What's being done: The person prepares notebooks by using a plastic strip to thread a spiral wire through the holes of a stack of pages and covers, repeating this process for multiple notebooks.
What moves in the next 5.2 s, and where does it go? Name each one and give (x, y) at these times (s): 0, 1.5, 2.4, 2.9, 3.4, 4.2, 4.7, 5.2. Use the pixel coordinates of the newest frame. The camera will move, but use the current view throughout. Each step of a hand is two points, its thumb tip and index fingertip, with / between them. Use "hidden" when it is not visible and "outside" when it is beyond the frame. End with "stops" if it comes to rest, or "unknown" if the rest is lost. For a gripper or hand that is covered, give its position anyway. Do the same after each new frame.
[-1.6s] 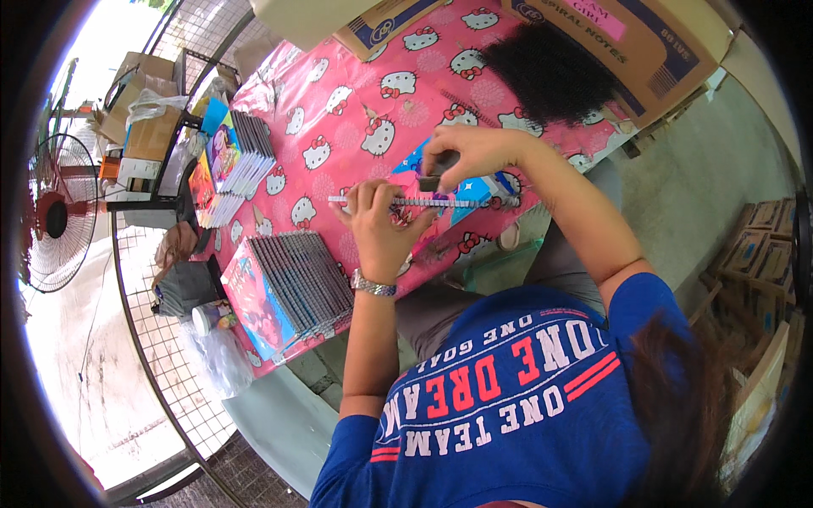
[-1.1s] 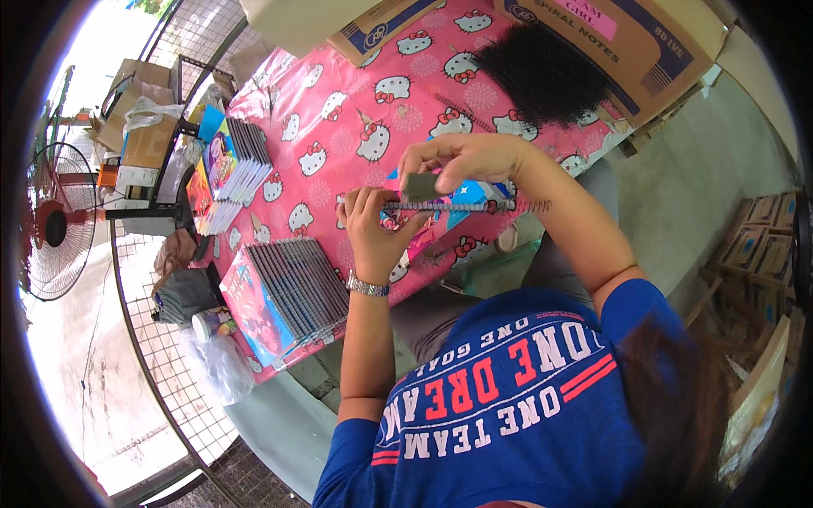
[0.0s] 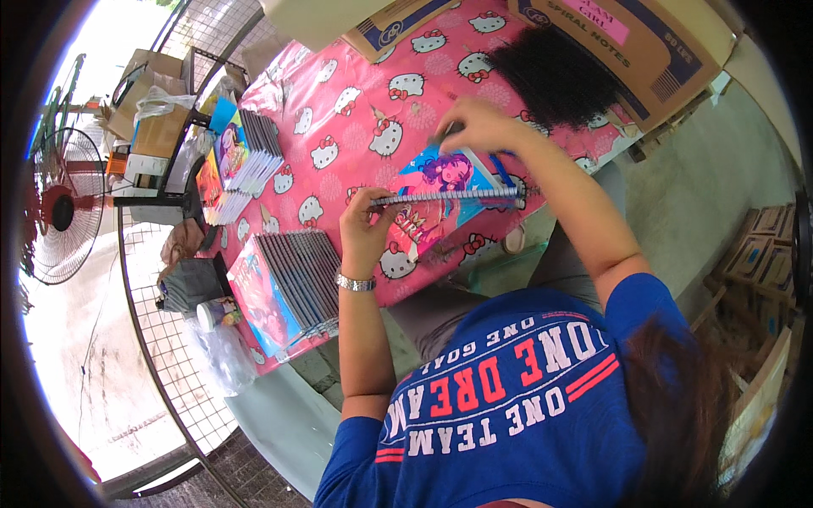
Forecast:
blue and pink notebook: (442, 206) (419, 161) (260, 298) stops
blue and pink notebook: (442, 175) (442, 175) (442, 175) (444, 191) (417, 202) (428, 207) (426, 199) (434, 206)
dark curved plastic strip: (448, 132) (551, 85) (551, 85) (551, 85) (551, 85) (551, 85) (551, 85) (466, 193)
blue-handled pliers: (502, 171) (399, 248) (512, 186) stops
black spiral wire: (445, 196) (406, 155) (276, 286) stops
black spiral wire: (470, 110) (470, 110) (470, 110) (477, 97) (485, 188) (494, 201) (503, 205) (504, 212)
left hand: (398, 206)/(391, 196) (381, 217)/(373, 200) (258, 348)/(252, 345) (415, 167)/(414, 159) (408, 209)/(411, 195) (441, 207)/(430, 194) (462, 207)/(456, 192) (453, 217)/(432, 204)
right hand: (446, 157)/(440, 141) (432, 246)/(415, 228) (500, 117)/(498, 100) (490, 116)/(491, 103) (486, 182)/(471, 171) (483, 206)/(470, 189) (494, 131)/(497, 114) (479, 203)/(458, 190)

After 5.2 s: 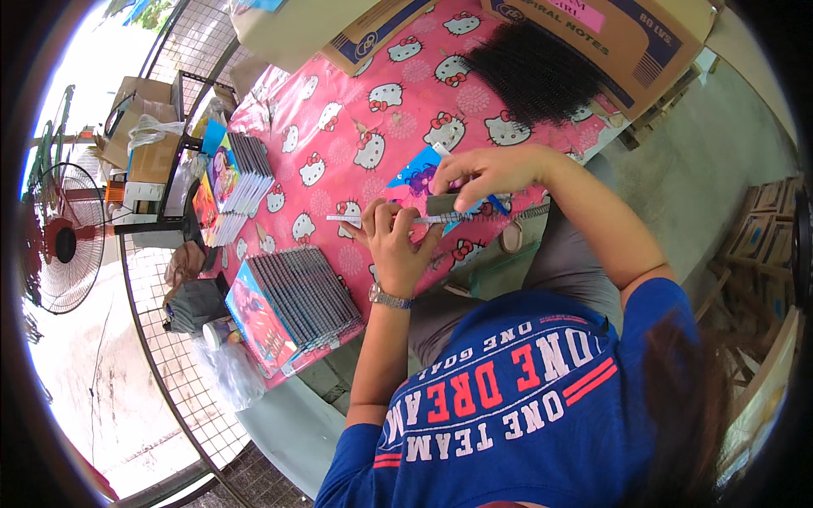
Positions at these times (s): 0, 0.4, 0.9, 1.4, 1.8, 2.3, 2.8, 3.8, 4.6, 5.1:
blue and pink notebook: (413, 218) (412, 216) (409, 221) (408, 221) (409, 221) (408, 219) (416, 219) (393, 170) (239, 325) (253, 313)
dark curved plastic strip: (443, 203) (434, 203) (429, 204) (412, 200) (393, 202) (368, 208) (409, 179) (535, 80) stops
blue-handled pliers: (497, 202) (497, 202) (497, 202) (497, 202) (497, 202) (497, 202) (497, 202) (394, 248) (498, 177) (498, 177)
black spiral wire: (489, 216) (489, 218) (477, 225) (465, 221) (448, 220) (431, 214) (418, 212) (382, 162) (307, 256) (274, 304)
left hand: (438, 225)/(416, 214) (434, 230)/(416, 212) (437, 233)/(408, 210) (419, 228)/(391, 211) (408, 230)/(380, 216) (380, 230)/(359, 218) (380, 225)/(365, 215) (363, 233)/(354, 219) (206, 269)/(206, 259) (257, 319)/(242, 310)
right hand: (461, 210)/(440, 198) (450, 215)/(435, 205) (443, 218)/(430, 200) (422, 208)/(405, 198) (410, 202)/(390, 207) (392, 212)/(378, 209) (422, 196)/(422, 181) (421, 270)/(391, 224) (493, 136)/(492, 118) (504, 93)/(506, 88)

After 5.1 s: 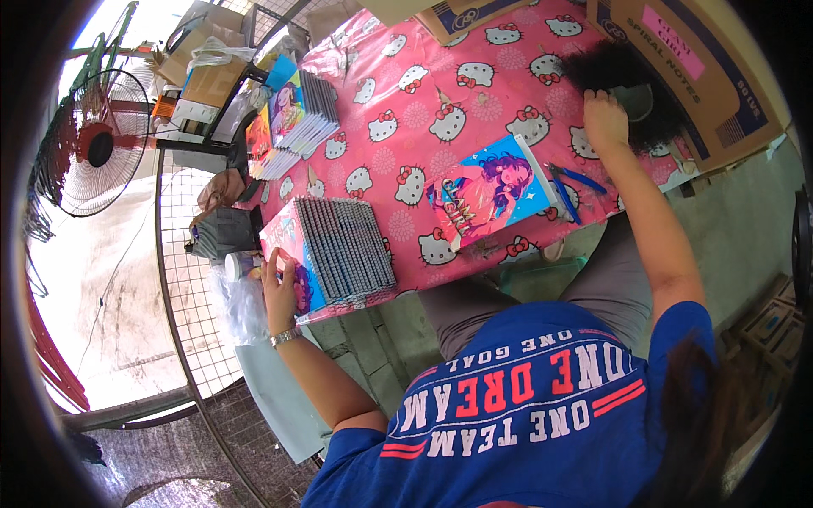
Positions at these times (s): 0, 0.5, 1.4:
blue and pink notebook: (489, 193) (507, 190) (501, 207)
left hand: (288, 261)/(275, 249) (473, 158)/(468, 145) (483, 213)/(473, 199)
right hand: (591, 105)/(593, 101) (589, 100)/(589, 92) (539, 199)/(527, 186)

